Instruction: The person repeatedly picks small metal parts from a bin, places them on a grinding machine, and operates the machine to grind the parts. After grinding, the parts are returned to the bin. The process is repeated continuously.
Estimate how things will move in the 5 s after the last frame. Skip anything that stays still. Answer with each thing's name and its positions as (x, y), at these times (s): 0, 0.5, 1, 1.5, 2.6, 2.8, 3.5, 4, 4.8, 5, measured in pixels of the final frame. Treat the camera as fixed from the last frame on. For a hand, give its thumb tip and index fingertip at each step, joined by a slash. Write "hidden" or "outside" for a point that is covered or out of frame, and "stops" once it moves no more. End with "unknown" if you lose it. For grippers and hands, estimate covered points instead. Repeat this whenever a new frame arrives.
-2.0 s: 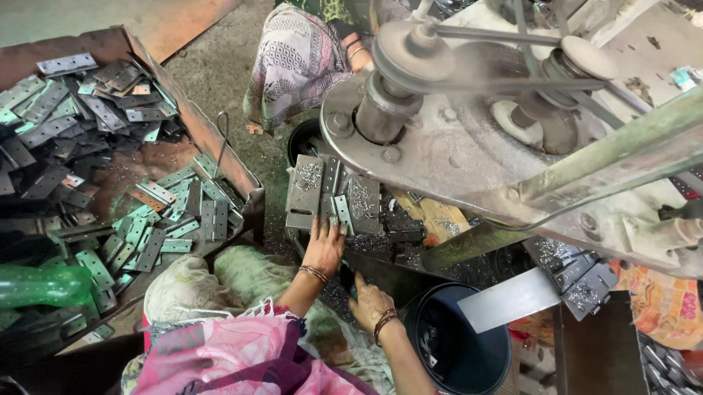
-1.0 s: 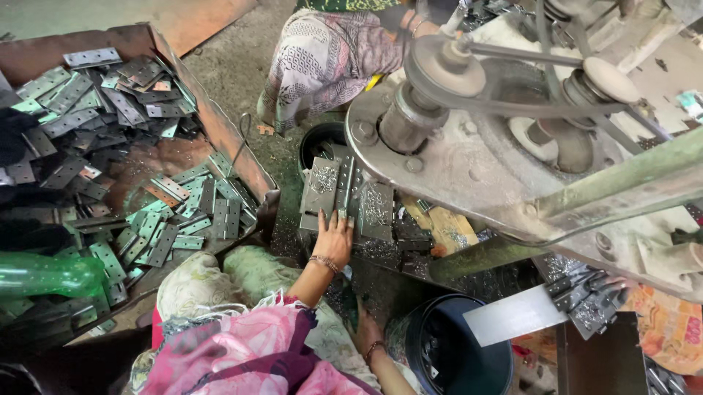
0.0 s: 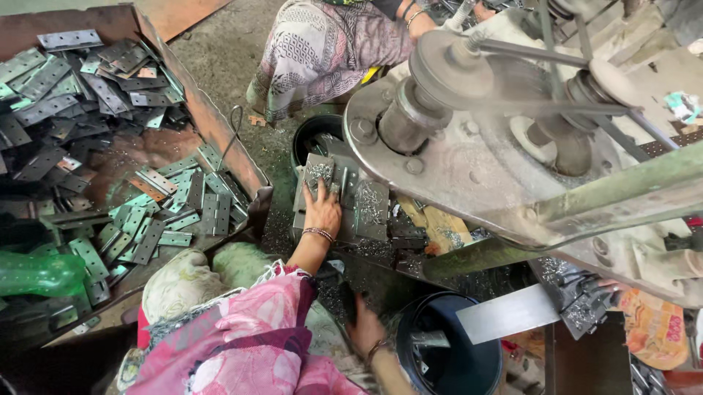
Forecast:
steel butt hinge: (343, 184) (345, 176) (342, 169) (336, 223) (360, 222) (375, 217) (346, 207) (346, 193) (349, 180) (350, 177)
machine lever with green grip: (347, 302) (352, 297) (345, 305) (349, 288) (369, 284) (369, 284) (359, 261) (350, 298) (360, 285) (353, 301)
left hand: (337, 210)/(333, 204) (339, 200)/(336, 195) (338, 193)/(337, 182) (321, 256)/(325, 238) (340, 230)/(336, 222) (345, 222)/(344, 211) (341, 234)/(339, 224) (341, 223)/(338, 213) (343, 206)/(341, 196) (344, 203)/(342, 195)
right hand: (345, 319)/(363, 286) (353, 324)/(365, 291) (343, 318)/(359, 287) (347, 310)/(359, 277) (371, 251)/(381, 237) (385, 231)/(392, 223) (356, 267)/(361, 246) (344, 312)/(362, 284) (361, 311)/(372, 278) (349, 312)/(364, 280)

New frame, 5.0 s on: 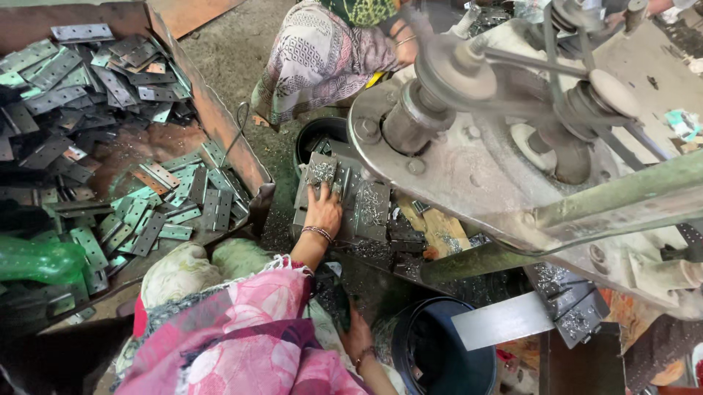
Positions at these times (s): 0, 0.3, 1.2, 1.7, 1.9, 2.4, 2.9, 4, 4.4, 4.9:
steel butt hinge: hidden hidden hidden hidden hidden hidden (213, 219) (350, 210) (347, 213) (344, 206)
machine lever with green grip: (342, 312) (346, 305) (359, 281) (367, 276) (371, 276) (370, 271) (370, 270) (357, 272) stops
left hand: (339, 211)/(337, 203) (336, 220)/(334, 206) (268, 188)/(265, 184) (181, 226)/(176, 220) (190, 230)/(181, 222) (206, 232)/(208, 224) (216, 227)/(218, 221) (335, 232)/(355, 219) (340, 243)/(350, 225) (339, 232)/(346, 217)
right hand: (339, 322)/(355, 290) (345, 323)/(359, 289) (364, 300)/(374, 269) (375, 290)/(381, 262) (379, 291)/(385, 263) (378, 286)/(383, 259) (376, 287)/(384, 259) (356, 290)/(366, 263) stops

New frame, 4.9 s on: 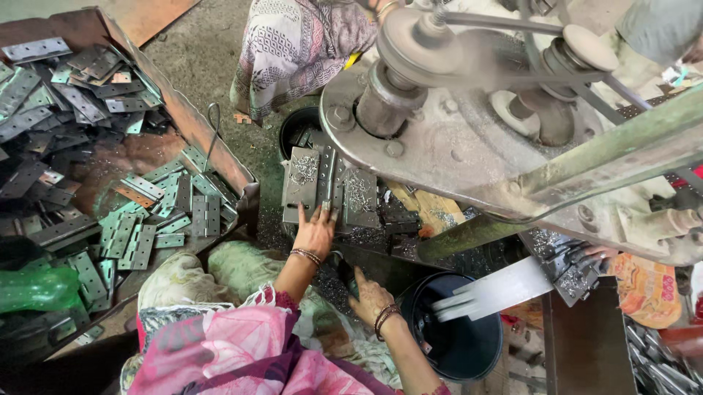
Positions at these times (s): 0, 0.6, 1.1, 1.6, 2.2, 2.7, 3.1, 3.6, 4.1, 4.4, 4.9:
steel butt hinge: (328, 195) (330, 184) (333, 188) (334, 186) (335, 188) (335, 187) (336, 179) stops
machine lever with green grip: (347, 276) (345, 289) (344, 293) (343, 292) (348, 283) (348, 289) (341, 297) (350, 282) (343, 297) (343, 297) (348, 288)
left hand: (327, 227)/(333, 209) (327, 219)/(327, 205) (328, 212)/(325, 209) (330, 214)/(327, 210) (336, 218)/(330, 212) (334, 217)/(329, 214) (332, 218)/(328, 213) (331, 209)/(329, 203) (330, 210)/(327, 199) (332, 202)/(330, 192) (328, 208)/(327, 198)
right hand: (352, 300)/(361, 264) (350, 311)/(360, 275) (347, 310)/(358, 277) (347, 311)/(359, 276) (355, 306)/(365, 271) (355, 306)/(364, 272) (344, 312)/(357, 280) (359, 303)/(366, 271) (349, 310)/(360, 277) (348, 307)/(358, 274) (355, 307)/(364, 276)

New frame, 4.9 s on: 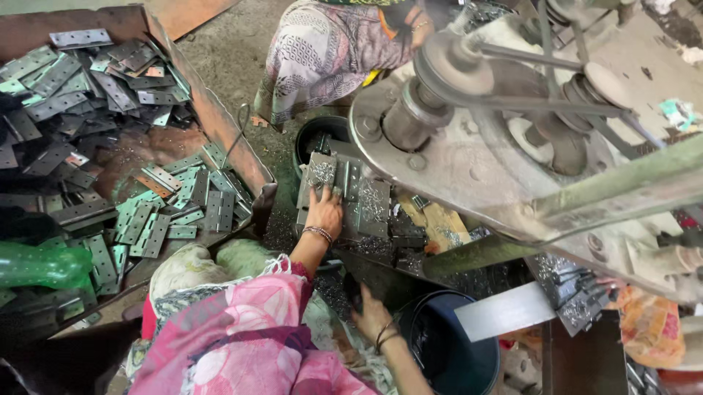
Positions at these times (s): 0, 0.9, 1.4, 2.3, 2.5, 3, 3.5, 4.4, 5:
steel butt hinge: (347, 181) (357, 233) (346, 221) (342, 201) (345, 197) (344, 198) (346, 192) (349, 178) (346, 174)
machine lever with green grip: (353, 292) (370, 309) (370, 309) (350, 301) (351, 301) (355, 294) (353, 298) (346, 309) (357, 288)
left hand: (337, 213)/(337, 203) (333, 243)/(334, 231) (323, 224)/(318, 205) (335, 230)/(333, 216) (337, 224)/(334, 215) (338, 220)/(334, 215) (340, 217)/(336, 206) (342, 210)/(338, 204) (229, 208)/(230, 201)
right hand: (354, 314)/(365, 284) (366, 274)/(377, 257) (354, 245)/(354, 234) (348, 324)/(362, 289) (349, 317)/(362, 289) (354, 316)/(366, 285) (354, 319)/(365, 287) (342, 318)/(357, 288) (366, 305)/(375, 271)

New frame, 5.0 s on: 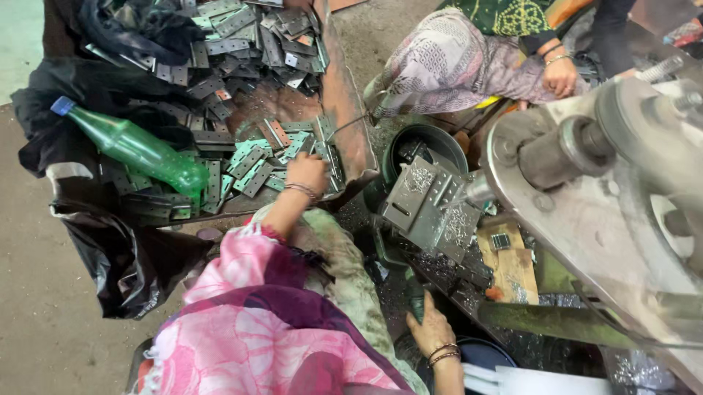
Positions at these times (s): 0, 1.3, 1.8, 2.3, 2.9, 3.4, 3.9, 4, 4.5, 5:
steel butt hinge: hidden (260, 178) (264, 153) (416, 219) (415, 214) (422, 207) (427, 204) (428, 204) (431, 199) (438, 194)
machine lever with green grip: (415, 296) (424, 301) (413, 297) (404, 295) (401, 298) (394, 307) (391, 309) (398, 308) (394, 308) (385, 312)
left hand: (322, 177)/(324, 171) (267, 184)/(265, 180) (261, 162)/(255, 141) (403, 220)/(408, 202) (407, 241)/(402, 231) (405, 235)/(408, 223) (410, 226)/(414, 213) (412, 222)/(415, 211) (410, 226)/(413, 214) (418, 216)/(422, 204)
right hand: (409, 316)/(428, 288) (419, 319)/(436, 291) (409, 316)/(428, 291) (398, 312)/(418, 287) (392, 316)/(413, 293) (386, 325)/(410, 299) (384, 330)/(406, 305) (388, 327)/(409, 303) (385, 326)/(409, 301) (374, 321)/(401, 299)

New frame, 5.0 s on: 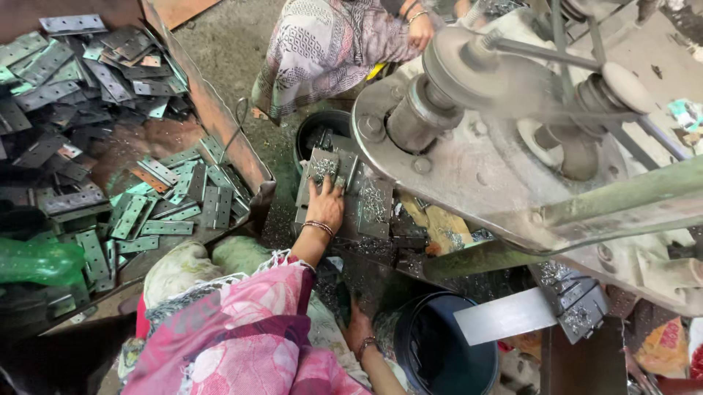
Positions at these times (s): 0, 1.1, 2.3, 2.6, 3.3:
steel butt hinge: (351, 176) (361, 231) (342, 200) (346, 193) (348, 183)
machine lever with green grip: (344, 305) (365, 305) (348, 302) (344, 308) (346, 308)
left hand: (340, 204)/(340, 190) (339, 236)/(335, 228) (335, 227)/(335, 213) (340, 219)/(339, 207) (338, 218)/(336, 208)
right hand: (337, 318)/(354, 286) (375, 248)/(380, 237) (347, 320)/(362, 287) (338, 321)/(354, 291) (342, 320)/(357, 291)

